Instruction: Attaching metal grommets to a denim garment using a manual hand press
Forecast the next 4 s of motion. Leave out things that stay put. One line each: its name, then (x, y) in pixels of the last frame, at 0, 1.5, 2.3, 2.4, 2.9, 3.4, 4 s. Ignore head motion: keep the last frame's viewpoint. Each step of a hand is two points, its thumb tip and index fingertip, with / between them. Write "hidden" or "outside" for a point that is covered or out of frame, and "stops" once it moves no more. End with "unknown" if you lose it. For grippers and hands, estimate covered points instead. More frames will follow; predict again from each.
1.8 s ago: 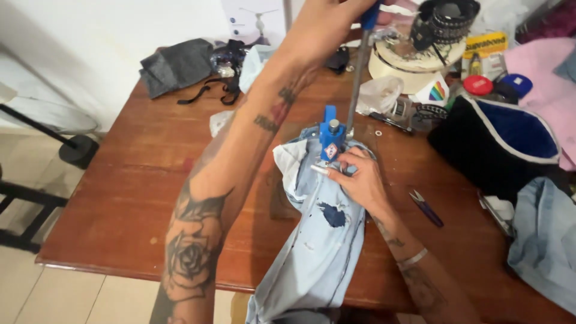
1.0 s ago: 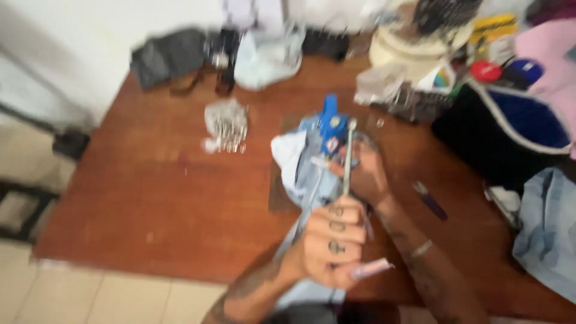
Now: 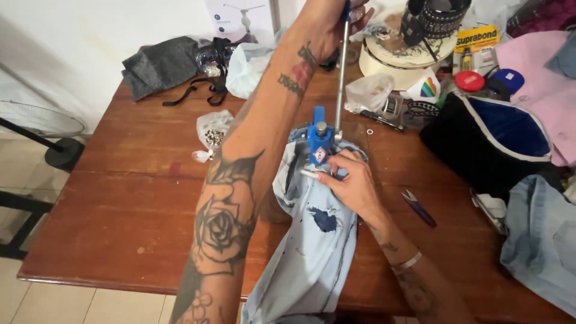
light blue denim garment with grommets: (308, 238) (292, 248) (257, 304) (256, 308) (369, 290) (384, 307) (367, 287)
hand press lever with blue grip: (344, 56) (342, 68) stops
left hand: outside outside (244, 231)/(238, 220) (235, 235)/(238, 217) (238, 301)/(216, 281) (188, 289)/(172, 276) (265, 251)/(258, 209)
right hand: (317, 175)/(332, 176) (334, 208)/(345, 185) (315, 284)/(308, 222) (329, 269)/(333, 249) (493, 267)/(486, 245) (574, 286)/(554, 279) (488, 313)/(521, 292)

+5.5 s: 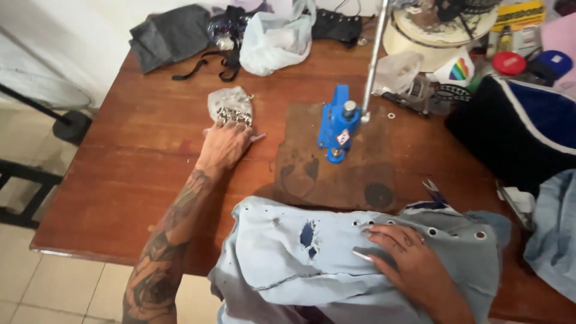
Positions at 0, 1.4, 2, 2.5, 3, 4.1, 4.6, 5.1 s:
light blue denim garment with grommets: (351, 265) (354, 270) (350, 267) (350, 265) (347, 264) hidden hidden (350, 248)
silver metal grommet: hidden hidden (395, 174) (362, 150) (332, 153) stops
left hand: (256, 137)/(247, 137) (349, 192)/(342, 185) (306, 226)/(283, 231) (272, 256)/(256, 266) (296, 273)/(279, 280) unknown
right hand: (372, 259)/(369, 238) (371, 189)/(348, 183) (402, 163)/(384, 166) (372, 163)/(373, 148) (330, 152)/(333, 136) (391, 79)/(391, 76) (378, 82)/(383, 83) (364, 88)/(382, 89)

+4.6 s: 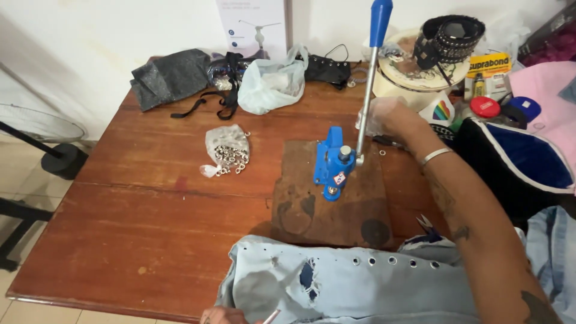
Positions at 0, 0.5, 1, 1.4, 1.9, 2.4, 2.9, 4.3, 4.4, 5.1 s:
light blue denim garment with grommets: hidden (348, 289) (351, 300) (349, 311) (349, 315) (348, 321) (351, 321) outside outside outside
clear plastic bag of washers: (380, 115) (376, 120) (393, 123) stops
small bunch of silver washers: hidden hidden hidden (376, 163) (363, 165) stops
right hand: (368, 123)/(372, 123) (355, 128)/(372, 130) (413, 122)/(415, 114) (383, 164)/(374, 158) (383, 163)/(370, 152) (357, 284)/(349, 262) (372, 271)/(357, 252) outside outside (385, 280)/(367, 269)

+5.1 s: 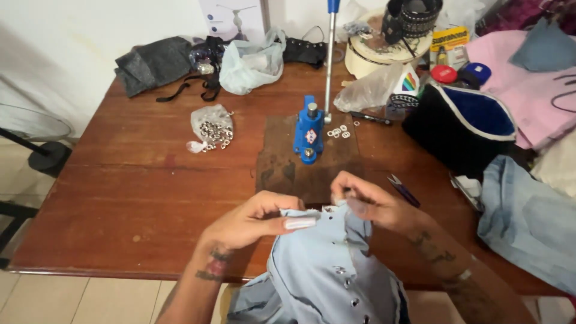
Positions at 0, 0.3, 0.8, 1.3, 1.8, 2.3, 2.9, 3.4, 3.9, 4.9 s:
light blue denim garment with grommets: (324, 270) (323, 247) (313, 221) (310, 222) (309, 223) (311, 223) (312, 219) (312, 222) (312, 225) (309, 227)
left hand: (299, 225)/(294, 234) (296, 184)/(296, 192) (286, 148)/(289, 151) (290, 154)/(287, 148) (313, 155)/(311, 139) (311, 160)/(309, 146) (314, 161)/(311, 147) (314, 164)/(311, 150) stops
right hand: (350, 204)/(338, 202) (336, 181)/(329, 179) (325, 148)/(325, 145) (316, 151)/(331, 139) (318, 151)/(332, 139) (325, 153)/(336, 140) (349, 126)/(361, 137) (354, 120)/(359, 128) (358, 121)/(358, 125) (311, 152)/(315, 151)

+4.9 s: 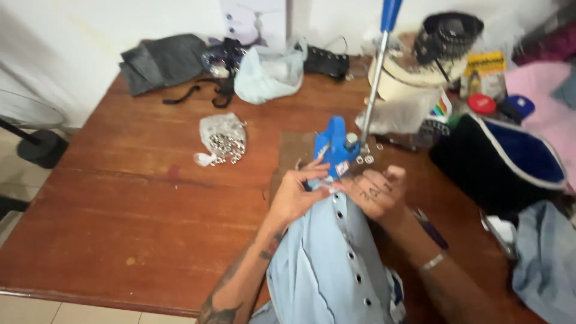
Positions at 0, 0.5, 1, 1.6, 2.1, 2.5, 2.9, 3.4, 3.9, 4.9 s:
light blue denim garment with grommets: (328, 265) (326, 267) (327, 262) (326, 260) (327, 272) (344, 291) (332, 279) (325, 269) stops
hand press lever with blue grip: (379, 68) (379, 68) (379, 68) (379, 68) (390, 134) (378, 199) (371, 207) (367, 209) (396, 76) (379, 70)
left hand: (332, 194)/(332, 175) (337, 193)/(336, 174) (339, 187)/(323, 164) (349, 43)/(346, 13) (453, 128)/(472, 131) (432, 234)/(420, 235) (408, 300)/(395, 295) (392, 299)/(382, 301) (425, 14)/(434, 47) (308, 179)/(302, 177)
right hand: (338, 182)/(343, 181) (333, 181)/(339, 176) (329, 182)/(339, 180) (330, 181)/(339, 176) (329, 175)/(336, 170) (334, 184)/(339, 184) (330, 186)/(338, 178) (333, 187)/(339, 176) (331, 182)/(337, 172) (346, 178)/(346, 173)

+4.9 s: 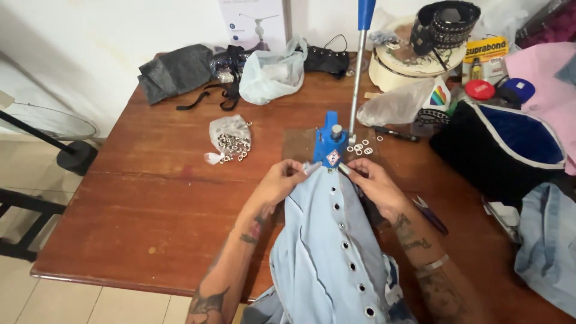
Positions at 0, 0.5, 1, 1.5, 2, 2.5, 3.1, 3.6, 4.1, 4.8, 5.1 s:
light blue denim garment with grommets: (328, 257) (327, 268) (332, 317) (343, 295) (344, 287) (320, 288) (319, 296) (329, 297) (336, 292) (335, 304) (338, 296)
silver metal grommet: hidden hidden hidden hidden hidden hidden hidden hidden (341, 182) (328, 171) (328, 171)
silver metal grommet: hidden hidden hidden hidden hidden hidden hidden (238, 173) (221, 194) stops
left hand: (307, 174)/(302, 172) (298, 193)/(297, 197) (325, 264)/(325, 271) (321, 228)/(307, 246) (319, 257)/(314, 268) (319, 270)/(311, 279) (314, 270)/(307, 279) (315, 268)/(305, 278) (315, 268)/(305, 279) (310, 248)/(315, 257) (318, 231)/(322, 238)
right hand: (345, 171)/(345, 167) (354, 193)/(356, 187) (377, 233)/(360, 245) (363, 217)/(360, 218) (392, 172)/(395, 170) (238, 164)/(250, 143) (252, 162)/(251, 160) (263, 168)/(262, 167) (341, 192)/(343, 180) (351, 206)/(343, 203) (350, 227)/(347, 233)

